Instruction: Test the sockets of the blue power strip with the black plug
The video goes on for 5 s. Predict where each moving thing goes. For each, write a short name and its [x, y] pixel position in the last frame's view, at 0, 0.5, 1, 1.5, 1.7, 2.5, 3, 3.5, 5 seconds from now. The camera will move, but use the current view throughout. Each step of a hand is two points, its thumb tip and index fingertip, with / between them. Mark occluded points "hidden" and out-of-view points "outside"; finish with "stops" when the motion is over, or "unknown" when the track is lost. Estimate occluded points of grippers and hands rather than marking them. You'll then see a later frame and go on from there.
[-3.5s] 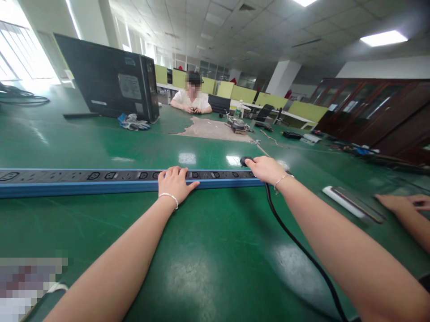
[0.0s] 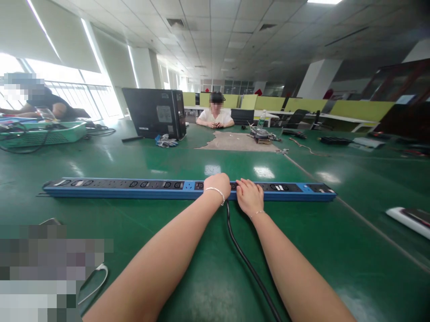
black plug with power cord: [225, 183] [225, 184] [225, 185] [225, 180] [225, 156] [188, 179] [190, 182] stops
left hand: [227, 183]/[224, 184] [227, 183]/[224, 181] [227, 182]/[223, 180] [228, 176]/[224, 174] [224, 156]/[221, 155] [190, 178]/[187, 179] [191, 181]/[189, 180] stops
right hand: [239, 187]/[236, 182] [232, 190]/[230, 183] [229, 193]/[228, 184] stops

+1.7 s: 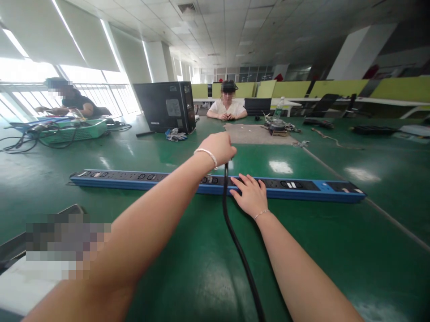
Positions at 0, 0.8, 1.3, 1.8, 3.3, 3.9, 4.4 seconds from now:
black plug with power cord: [228, 150] [191, 174] [194, 177] [192, 179] [193, 179] [182, 151] [153, 168]
left hand: [227, 150]/[224, 149] [193, 173]/[191, 173] [195, 176]/[193, 175] [197, 176]/[194, 174] [196, 176]/[195, 173] [179, 148]/[175, 149] [155, 167]/[152, 168]

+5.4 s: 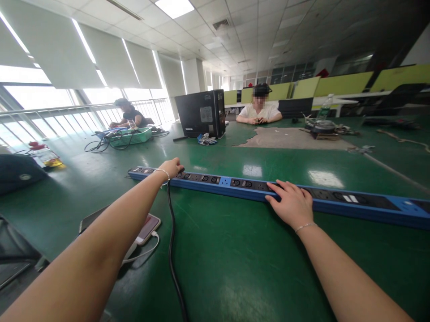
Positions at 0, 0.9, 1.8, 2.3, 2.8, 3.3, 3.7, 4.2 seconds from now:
black plug with power cord: [181, 170] [195, 173] [194, 175] [196, 175] [193, 170] [174, 167] [205, 172] [223, 176]
left hand: [183, 167]/[180, 168] [199, 172]/[195, 170] [198, 174]/[194, 173] [199, 174]/[195, 172] [194, 166]/[191, 166] [176, 164]/[172, 166] [205, 169]/[203, 170] [223, 174]/[221, 175]

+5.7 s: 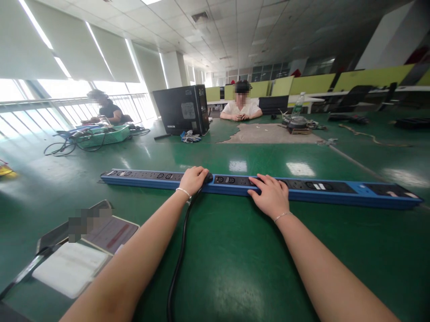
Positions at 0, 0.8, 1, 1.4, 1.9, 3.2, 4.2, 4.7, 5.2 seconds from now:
black plug with power cord: [208, 177] [208, 180] [209, 179] [209, 178] [253, 169] [247, 174] [249, 176] [243, 177] [245, 178]
left hand: [206, 171]/[207, 175] [207, 188]/[206, 172] [207, 187]/[206, 172] [206, 185]/[206, 173] [215, 188]/[207, 174] stops
right hand: [251, 189]/[250, 179] [208, 184]/[204, 173] [210, 182]/[204, 174] [209, 180]/[204, 174] [246, 169]/[246, 165] [242, 174]/[241, 172] [243, 175]/[242, 173] [240, 177]/[238, 173] [242, 181]/[241, 174]

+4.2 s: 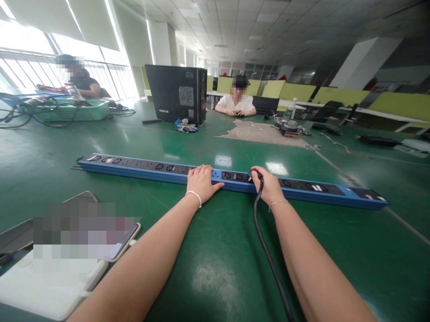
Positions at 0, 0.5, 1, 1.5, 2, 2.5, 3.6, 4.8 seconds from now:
black plug with power cord: [256, 174] [251, 174] [252, 175] [253, 177] [253, 177] [253, 177] [253, 176] [303, 181]
left hand: [222, 183]/[214, 169] [222, 183]/[214, 170] [222, 183]/[215, 170] [223, 184]/[218, 171] [227, 189]/[224, 172] [223, 185]/[220, 170] [223, 187]/[224, 174] [223, 186]/[224, 176]
right hand: [253, 172]/[250, 170] [249, 174]/[245, 170] [250, 178]/[248, 171] [249, 177]/[249, 169] [248, 177]/[251, 168] [249, 177]/[251, 171] [249, 176]/[250, 172] [301, 180]/[298, 177]

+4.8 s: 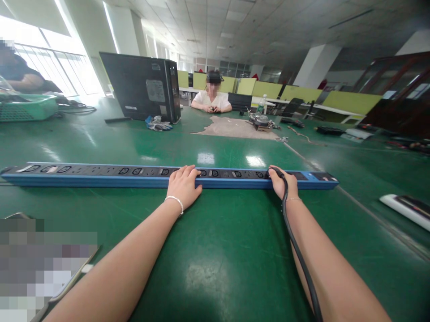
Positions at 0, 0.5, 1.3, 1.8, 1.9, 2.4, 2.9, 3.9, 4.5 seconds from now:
black plug with power cord: [274, 171] [274, 174] [275, 174] [288, 166] [306, 168] [307, 172] [305, 173] [329, 171] [314, 174]
right hand: [272, 170]/[270, 168] [270, 174]/[271, 168] [270, 173]/[271, 168] [290, 167]/[285, 163] [308, 168]/[303, 165] [307, 171]/[305, 170] [301, 174]/[301, 171] [334, 170]/[329, 169] [312, 174]/[311, 172]

